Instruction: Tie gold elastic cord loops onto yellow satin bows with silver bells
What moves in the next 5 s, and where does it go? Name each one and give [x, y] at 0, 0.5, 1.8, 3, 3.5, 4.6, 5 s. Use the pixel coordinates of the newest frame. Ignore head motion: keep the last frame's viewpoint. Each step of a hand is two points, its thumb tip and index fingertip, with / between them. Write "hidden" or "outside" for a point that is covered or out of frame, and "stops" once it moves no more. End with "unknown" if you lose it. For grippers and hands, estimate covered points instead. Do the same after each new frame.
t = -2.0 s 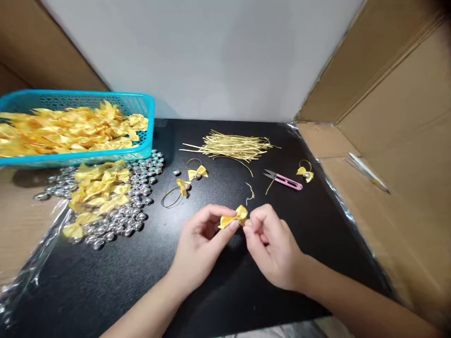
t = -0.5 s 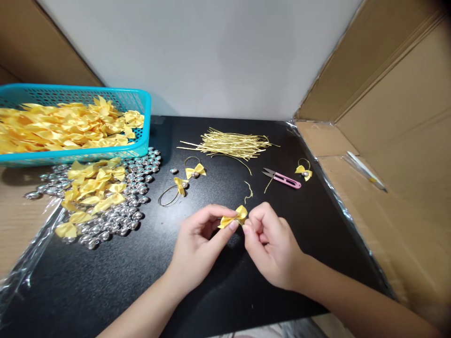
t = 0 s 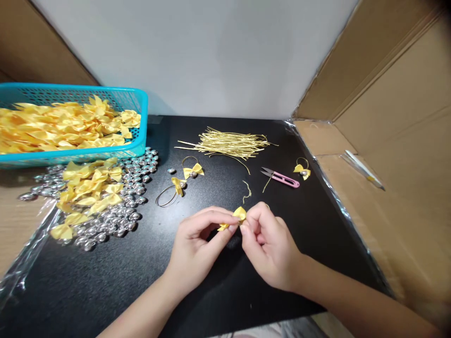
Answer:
yellow satin bow with silver bell: [235, 219] [237, 225] [237, 232] [235, 226] stops
gold elastic cord on a needle: hidden [261, 208] [251, 209] [256, 211] [258, 212] [256, 213] [254, 215]
left hand: [235, 227]/[242, 226] [233, 244]/[252, 244] [230, 252]/[247, 247] [234, 240]/[243, 250] stops
right hand: [245, 230]/[254, 238] [248, 241]/[256, 248] [244, 237]/[239, 246] [251, 234]/[243, 247] stops

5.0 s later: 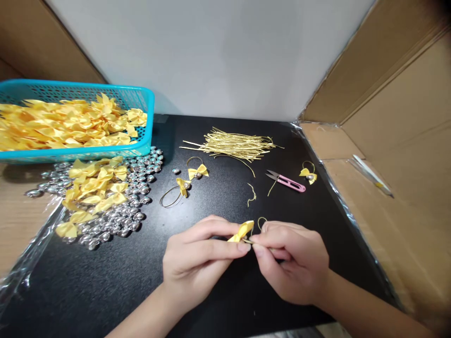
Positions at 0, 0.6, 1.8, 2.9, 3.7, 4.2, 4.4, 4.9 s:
yellow satin bow with silver bell: [242, 232] [242, 232] [244, 235] [246, 232] hidden hidden hidden [253, 226]
gold elastic cord on a needle: [261, 221] [262, 221] [258, 220] hidden [261, 255] [261, 254] [260, 253] [275, 228]
left hand: [241, 248]/[251, 256] [240, 248]/[250, 257] [242, 253]/[255, 256] [244, 248]/[256, 256] [248, 247]/[260, 254] [249, 246]/[261, 255] [249, 244]/[261, 251] [245, 236]/[258, 240]
right hand: [260, 243]/[252, 255] [260, 244]/[255, 256] [256, 242]/[251, 253] [244, 258]/[258, 266] [243, 237]/[242, 232] [241, 234]/[240, 230] [242, 230]/[241, 232] [287, 193]/[283, 198]

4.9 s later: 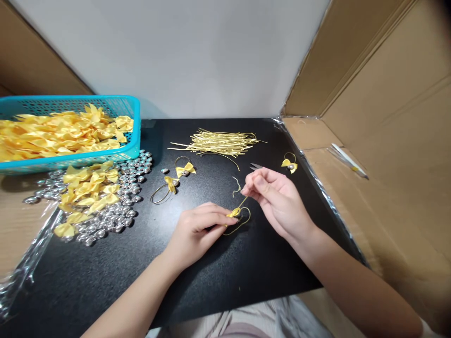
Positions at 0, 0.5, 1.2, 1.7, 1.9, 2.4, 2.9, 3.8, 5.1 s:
yellow satin bow with silver bell: [234, 213] [225, 201] [224, 200] [225, 203] [226, 213] [240, 239] [241, 245] [238, 240] [239, 235]
gold elastic cord on a needle: [245, 208] [241, 204] [275, 187] [298, 139] [305, 125] [281, 125] [275, 148] [277, 157] [246, 211]
left hand: [227, 223]/[239, 225] [219, 209]/[228, 211] [217, 209]/[227, 212] [222, 213]/[226, 212] [228, 220]/[227, 216] [239, 244]/[237, 241] [244, 251]/[236, 243] [243, 237]/[231, 237] [238, 234]/[236, 227]
right hand: [252, 177]/[253, 183] [289, 166]/[292, 172] unknown

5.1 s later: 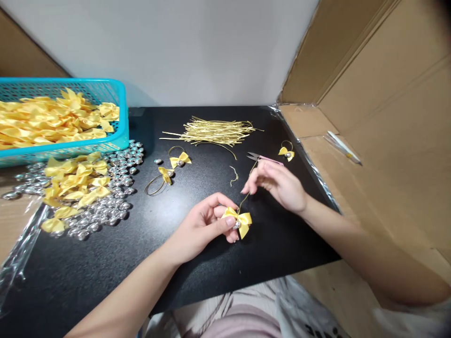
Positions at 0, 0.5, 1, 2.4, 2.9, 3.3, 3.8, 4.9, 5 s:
yellow satin bow with silver bell: [238, 222] [240, 226] [232, 217] [228, 207] stops
pink thread snips: [266, 160] [266, 160] [266, 160] [248, 198] [247, 201] [244, 201] [245, 200] stops
gold elastic cord on a needle: [245, 198] [244, 214] [246, 202] [249, 180] stops
left hand: [237, 221]/[235, 214] [241, 224]/[237, 225] [235, 212]/[227, 218] [228, 203]/[223, 210] [229, 208]/[220, 211] [228, 207]/[222, 211] stops
right hand: [262, 164]/[264, 182] [237, 207]/[257, 198] [245, 189]/[259, 190] [251, 202]/[263, 206] [252, 205]/[268, 206] [250, 206]/[265, 207] [250, 204]/[266, 208] stops

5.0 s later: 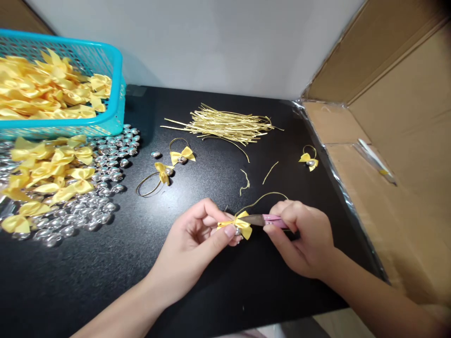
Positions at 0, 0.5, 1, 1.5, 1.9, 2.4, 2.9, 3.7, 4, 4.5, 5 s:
yellow satin bow with silver bell: [237, 226] [246, 237] [237, 226] [236, 224] [238, 224] [246, 237] [251, 244] [248, 239] [238, 224] [224, 209] [222, 209]
pink thread snips: [266, 221] [279, 216] [263, 223] [264, 224] [265, 223] [287, 215] [291, 206] [300, 176] [319, 166] [358, 166] [319, 169]
gold elastic cord on a needle: [265, 195] [260, 198] [263, 198] [263, 197] [263, 197] [258, 200] [260, 215] [275, 196] [278, 197] [278, 198] [271, 198]
small gold cord offcut: hidden hidden hidden hidden hidden hidden hidden [278, 165] [288, 171] stops
left hand: [238, 227]/[226, 233] [253, 239]/[239, 243] [241, 231]/[229, 237] [241, 229]/[228, 236] [239, 229]/[228, 234] [250, 236]/[239, 241] [254, 247]/[233, 245] [248, 238]/[252, 227] [239, 226]/[238, 217] [227, 208]/[222, 202] [226, 208]/[221, 201]
right hand: [268, 224]/[290, 236] [260, 229]/[289, 218] [266, 231]/[283, 235] [266, 229]/[283, 236] [266, 229]/[285, 239] [257, 229]/[271, 211] [256, 220]/[262, 224] [287, 176]/[288, 179] [304, 161]/[302, 171] [335, 152]/[312, 163] [297, 169]/[286, 168]

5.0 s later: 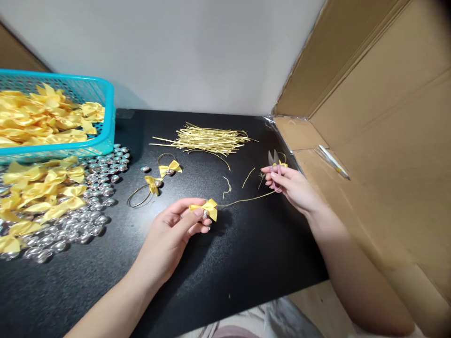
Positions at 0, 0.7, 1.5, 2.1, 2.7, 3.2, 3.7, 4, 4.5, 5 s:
yellow satin bow with silver bell: [206, 209] [205, 210] [206, 210] [221, 231] [222, 232] [223, 240] [218, 224] [220, 219] [216, 213] [220, 216]
pink thread snips: [276, 170] [257, 181] [256, 185] stops
gold elastic cord on a needle: [250, 199] [243, 200] [252, 196] [264, 221] [282, 200] [289, 187] [279, 185] [268, 190] [225, 196] hidden
left hand: [208, 207]/[205, 204] [209, 209]/[205, 205] [208, 210]/[206, 205] [227, 230]/[227, 227] [230, 240]/[228, 227] [231, 243]/[226, 243] [224, 225]/[223, 214] [219, 219]/[223, 214] [213, 212]/[217, 207] [218, 221]/[218, 209]
right hand: [267, 173]/[261, 173] [259, 181]/[245, 174] [283, 162]/[271, 161] [276, 185]/[272, 180] [330, 145]/[331, 141] [353, 129]/[357, 121] [324, 135]/[327, 121] [312, 132]/[320, 127] [224, 206]/[244, 209] [222, 211]/[245, 211]

